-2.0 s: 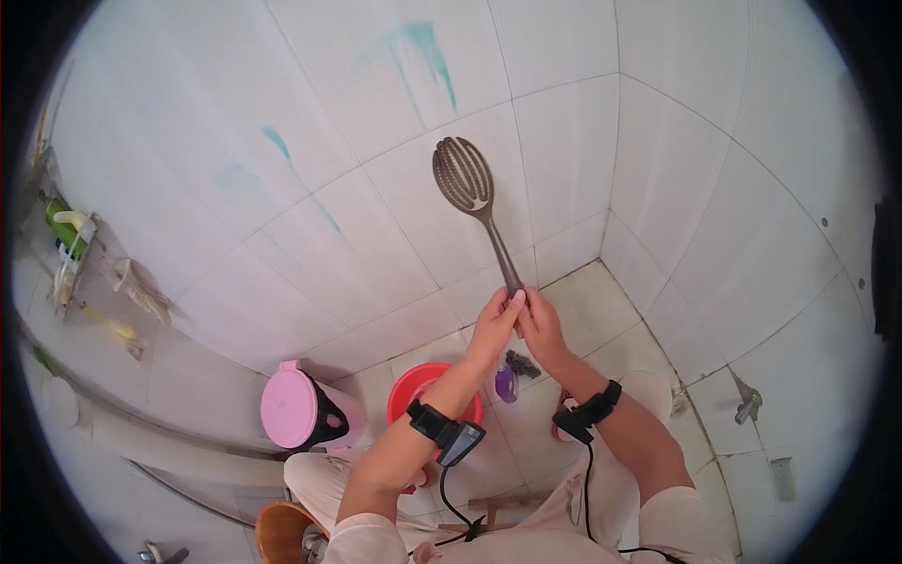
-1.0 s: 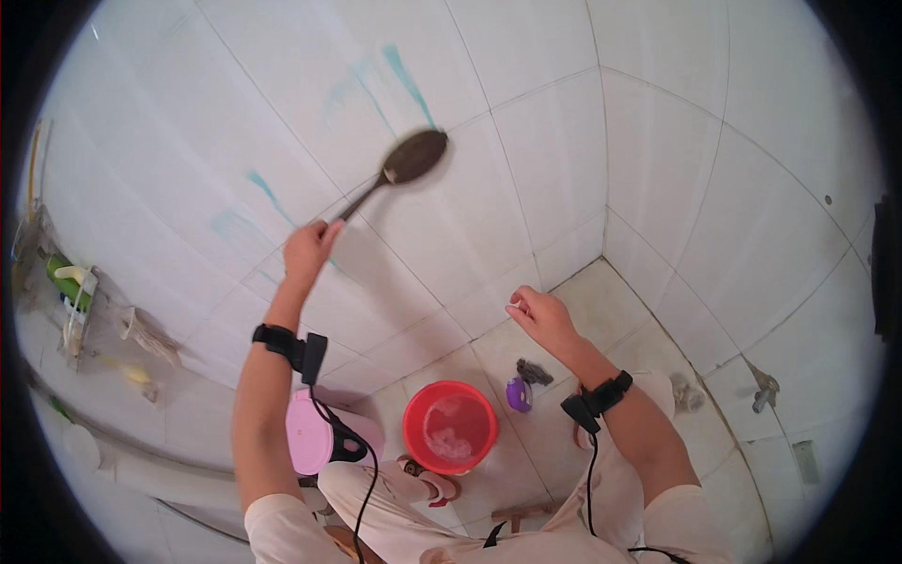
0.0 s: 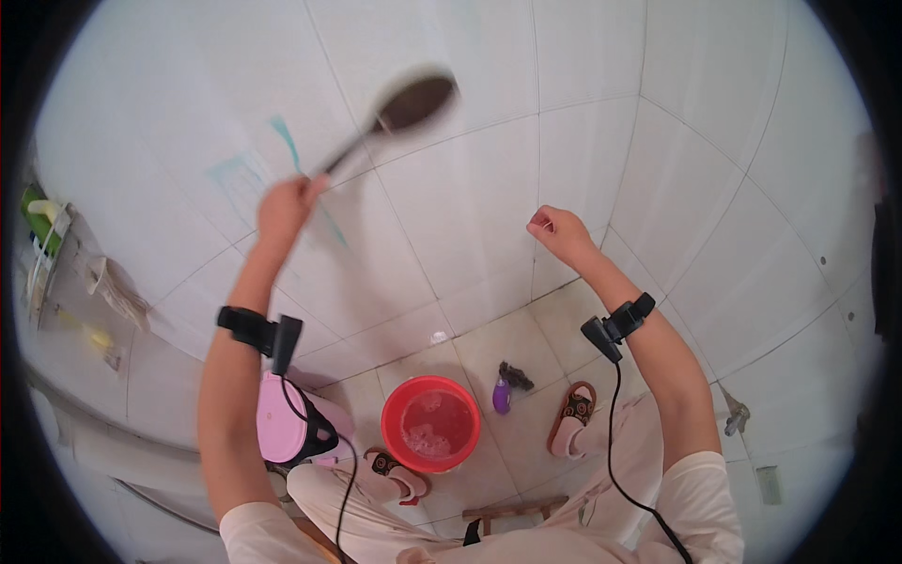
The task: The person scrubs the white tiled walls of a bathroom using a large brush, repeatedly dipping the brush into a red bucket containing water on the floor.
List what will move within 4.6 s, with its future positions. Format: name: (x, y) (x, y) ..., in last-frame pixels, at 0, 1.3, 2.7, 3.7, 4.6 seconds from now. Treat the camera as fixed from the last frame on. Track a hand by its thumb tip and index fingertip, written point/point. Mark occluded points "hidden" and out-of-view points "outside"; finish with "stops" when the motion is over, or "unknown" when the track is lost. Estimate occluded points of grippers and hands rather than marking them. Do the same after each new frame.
long-handled dark brown brush: (382, 124) (339, 273) (342, 184) (295, 157) (428, 294)
left hand: (323, 180)/(304, 198) (314, 318)/(307, 329) (369, 287)/(382, 286) (319, 348)/(329, 344) (351, 354)/(360, 350)
right hand: (529, 229)/(537, 228) (413, 296)/(422, 295) (410, 247)/(428, 257) (363, 193)/(393, 194) (474, 282)/(493, 273)

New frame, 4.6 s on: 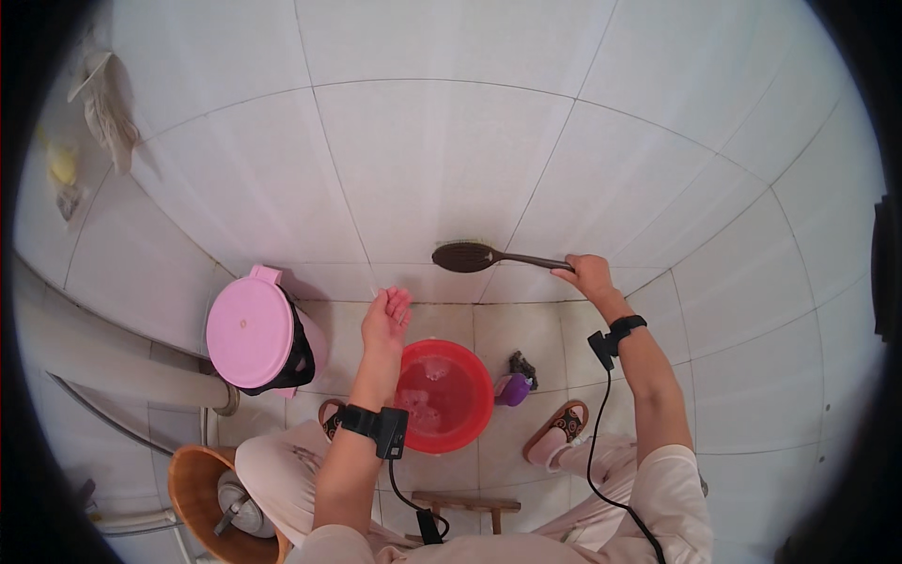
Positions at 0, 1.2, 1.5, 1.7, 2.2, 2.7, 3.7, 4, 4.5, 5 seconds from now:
long-handled dark brown brush: (495, 257) (386, 202) (431, 91) outside outside (275, 172) (461, 46) outside (549, 129) (498, 276)
left hand: (380, 290)/(393, 289) (389, 315)/(398, 315) (383, 328)/(391, 327) (396, 321)/(406, 321) (382, 329)/(392, 329) (371, 337)/(379, 334) (361, 344)/(367, 343) (368, 345)/(377, 345) (374, 345)/(382, 344) (372, 339)/(382, 338)
right hand: (554, 269)/(574, 268) (465, 224)/(495, 224) (526, 158)/(552, 174) (539, 52)/(553, 91) (487, 93)/(510, 121) (355, 188)/(390, 187) (551, 119)/(575, 134) (596, 97)/(603, 123) (613, 193)/(625, 200) (550, 280)/(567, 276)

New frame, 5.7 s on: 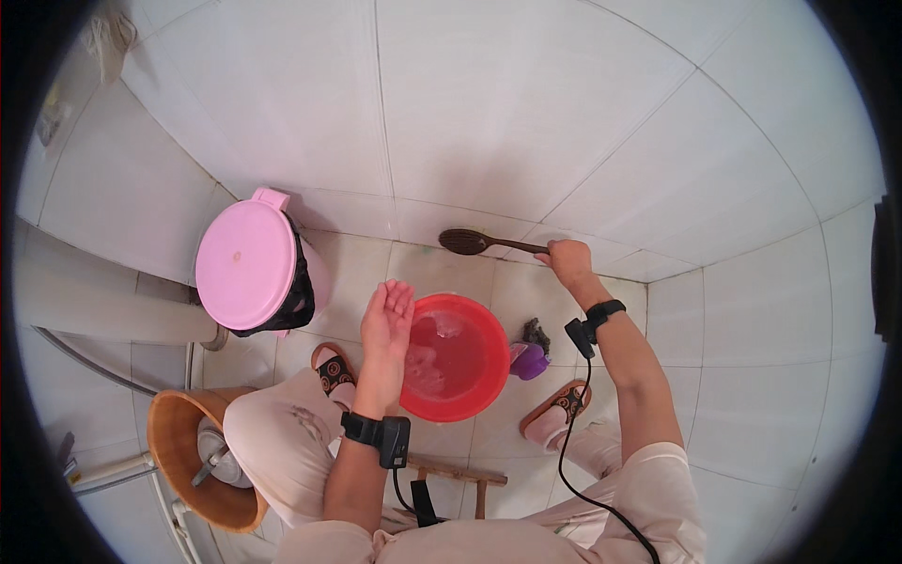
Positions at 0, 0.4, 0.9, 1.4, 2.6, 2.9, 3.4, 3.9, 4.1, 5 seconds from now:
long-handled dark brown brush: (490, 243) (442, 164) (448, 262) (568, 265) (820, 119) outside (821, 175) (705, 132) (681, 239) (635, 203)
left hand: (379, 287)/(390, 285) (364, 284)/(376, 281) (358, 285)/(369, 281) (381, 282)/(392, 279) (378, 299)/(391, 304) (386, 292)/(400, 297) (395, 297)/(406, 302) (383, 303)/(396, 306) (382, 287)/(395, 291) (332, 262)/(347, 263)
right hand: (538, 252)/(555, 249) (524, 211)/(547, 216) (487, 271)/(507, 276) (616, 297)/(627, 302) (770, 144)/(737, 151) (701, 117)/(671, 145) (780, 186)/(750, 183) (656, 194)/(630, 212) (638, 236)/(610, 234) (577, 219)/(544, 219)

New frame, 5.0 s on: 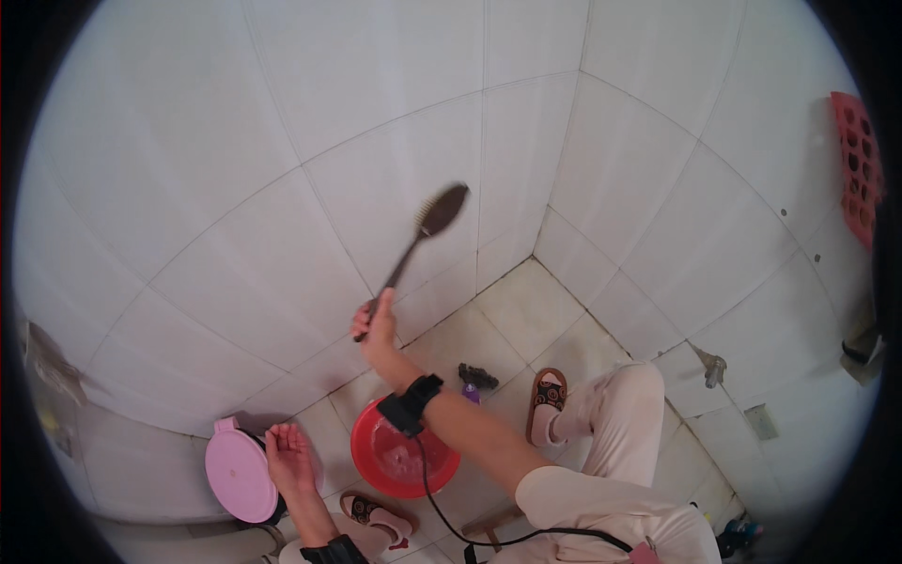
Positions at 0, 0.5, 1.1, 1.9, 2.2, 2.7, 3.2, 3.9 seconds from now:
long-handled dark brown brush: (421, 235) (486, 178) (477, 118) (240, 186) (472, 45) (210, 222) (196, 180) (135, 26)
left hand: (267, 434)/(275, 429) (262, 441)/(270, 438) (275, 433)/(285, 430) (316, 427)/(326, 423) (317, 434)/(328, 433) (291, 312)/(304, 310) (256, 229)/(274, 226) outside
right hand: (391, 288)/(371, 309) (454, 224)/(433, 243) (455, 190)/(437, 216) (330, 212)/(355, 222) (454, 118)/(445, 157) (301, 205)/(323, 195) (258, 186)/(283, 182) outside

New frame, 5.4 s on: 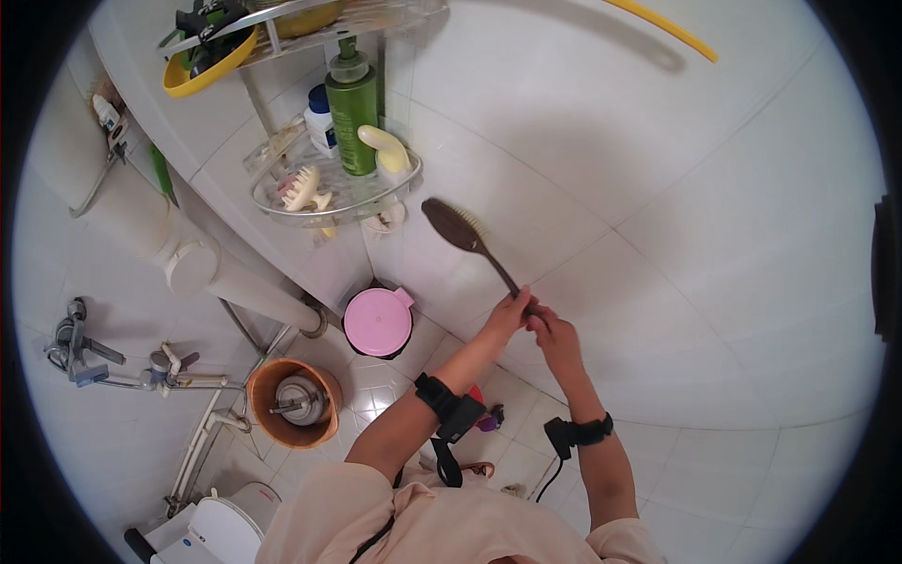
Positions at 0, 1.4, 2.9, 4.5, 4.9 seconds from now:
long-handled dark brown brush: (481, 248) (483, 188) (465, 156) (727, 286) (507, 164)
left hand: (528, 285)/(537, 298) (536, 239)/(551, 260) (520, 212)/(530, 231) (717, 360)/(695, 348) (569, 236)/(568, 252)
right hand: (538, 319)/(534, 315) (549, 284)/(547, 278) (530, 259)/(528, 244) (694, 378)/(682, 359) (573, 276)/(564, 266)

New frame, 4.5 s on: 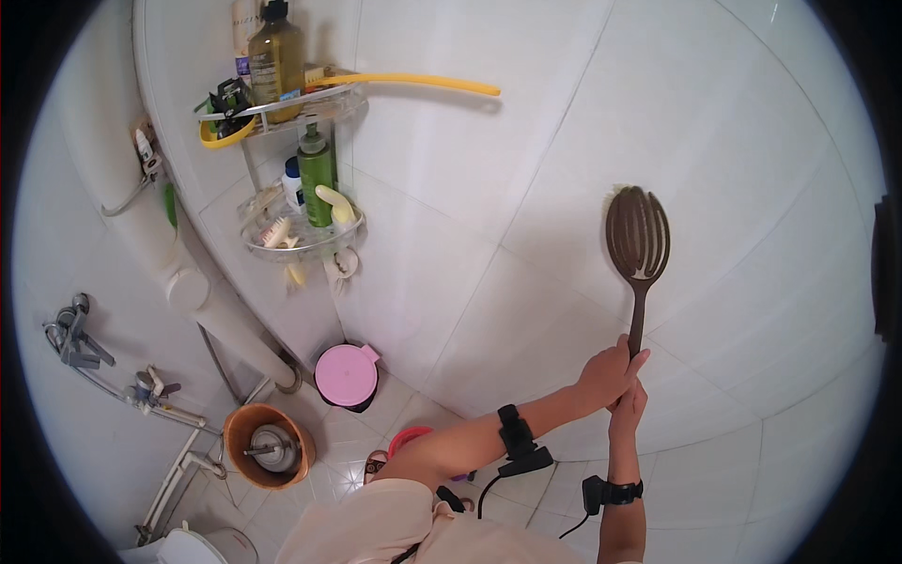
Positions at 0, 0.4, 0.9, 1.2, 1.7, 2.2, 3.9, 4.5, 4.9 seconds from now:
long-handled dark brown brush: (640, 283) (429, 214) (492, 240) (638, 245) (522, 308) (538, 252) (662, 353) (672, 362) (728, 300)
left hand: (643, 350)/(623, 348) (482, 265)/(487, 281) (545, 297)/(547, 309) (561, 322)/(564, 326) (414, 323)/(415, 326) (370, 344)/(371, 347) (449, 406)/(448, 405) (458, 408)/(456, 407) (475, 393)/(474, 392)
right hand: (627, 375)/(614, 362) (489, 297)/(484, 292) (541, 330)/(547, 316) (669, 336)/(675, 344) (575, 360)/(591, 367) (581, 334)/(590, 343) (696, 399)/(705, 401) (703, 409)/(709, 414) (733, 371)/(723, 384)

